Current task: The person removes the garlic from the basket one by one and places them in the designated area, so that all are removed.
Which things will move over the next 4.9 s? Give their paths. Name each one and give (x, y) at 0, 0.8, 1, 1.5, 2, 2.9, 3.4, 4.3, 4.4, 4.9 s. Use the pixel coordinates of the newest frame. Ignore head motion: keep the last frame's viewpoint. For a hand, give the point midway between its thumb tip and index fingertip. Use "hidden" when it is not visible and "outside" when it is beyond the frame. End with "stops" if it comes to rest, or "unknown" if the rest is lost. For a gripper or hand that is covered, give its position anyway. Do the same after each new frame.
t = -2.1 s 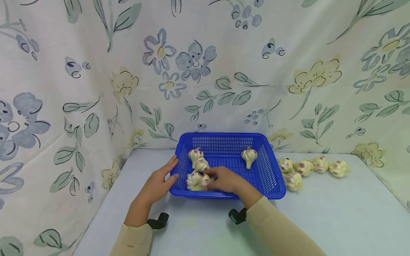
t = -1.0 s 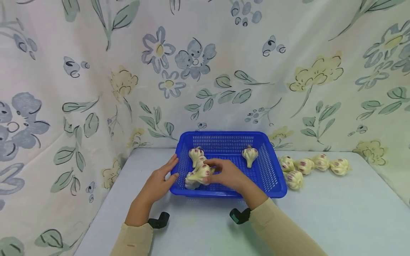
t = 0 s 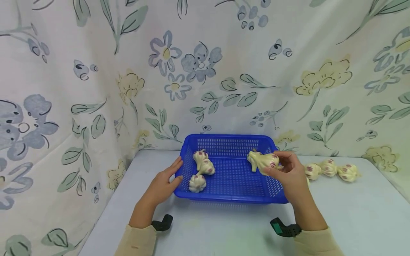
white garlic bulb with purple streaks: (268, 162) (320, 164) (331, 169) (329, 183) (323, 185) stops
right hand: (269, 160) (324, 162) (335, 166) (329, 179) (325, 181) (322, 180) (322, 180) (323, 179) (325, 179) (321, 159)

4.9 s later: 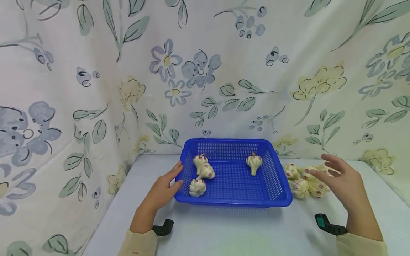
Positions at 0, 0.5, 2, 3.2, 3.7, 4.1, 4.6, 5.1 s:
white garlic bulb with purple streaks: (254, 163) (254, 163) (247, 172) (242, 170) (247, 159) (273, 152) (321, 165) (345, 178)
right hand: (319, 162) (262, 141) (244, 171) (241, 174) (246, 161) (274, 150) (323, 162) (350, 175)

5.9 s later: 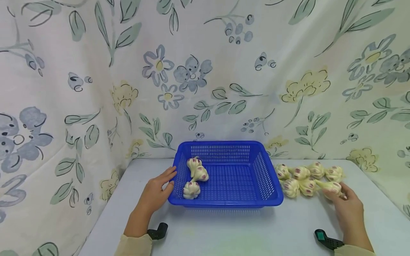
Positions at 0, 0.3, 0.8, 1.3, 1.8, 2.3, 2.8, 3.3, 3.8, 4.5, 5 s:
white garlic bulb with purple streaks: (331, 188) (329, 188) (326, 187) (325, 188) (320, 187) stops
right hand: (336, 185) (334, 186) (332, 186) (331, 186) (327, 185) unknown

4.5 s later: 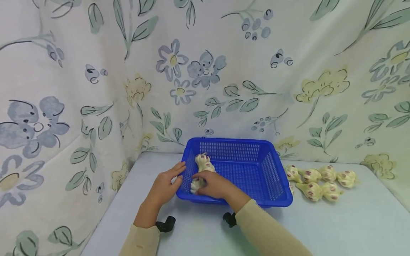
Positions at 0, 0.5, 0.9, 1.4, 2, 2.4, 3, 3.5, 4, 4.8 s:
white garlic bulb with purple streaks: (197, 186) (200, 187) (201, 188) (199, 187) (201, 183) (201, 178) (202, 171) (203, 167) stops
right hand: (193, 186) (195, 190) (197, 191) (195, 188) (196, 189) (197, 183) (197, 172) (199, 168) stops

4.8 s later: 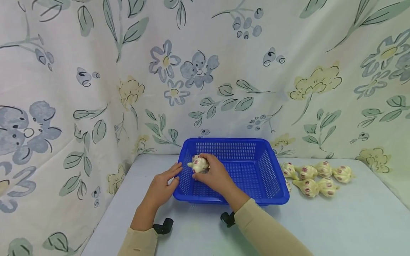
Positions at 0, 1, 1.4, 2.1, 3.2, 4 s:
white garlic bulb with purple streaks: (199, 165) (233, 162) (268, 159) (347, 168) (344, 187) (342, 187)
right hand: (196, 166) (233, 161) (269, 158) (351, 165) (352, 182) (348, 182)

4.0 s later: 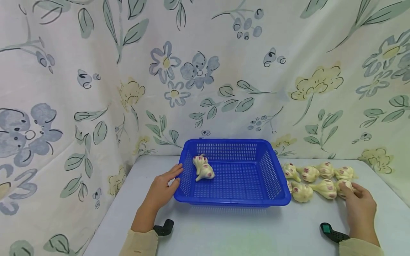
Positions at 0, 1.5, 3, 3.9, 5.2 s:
right hand: (350, 183) (351, 182) (317, 159) (222, 149) (205, 169)

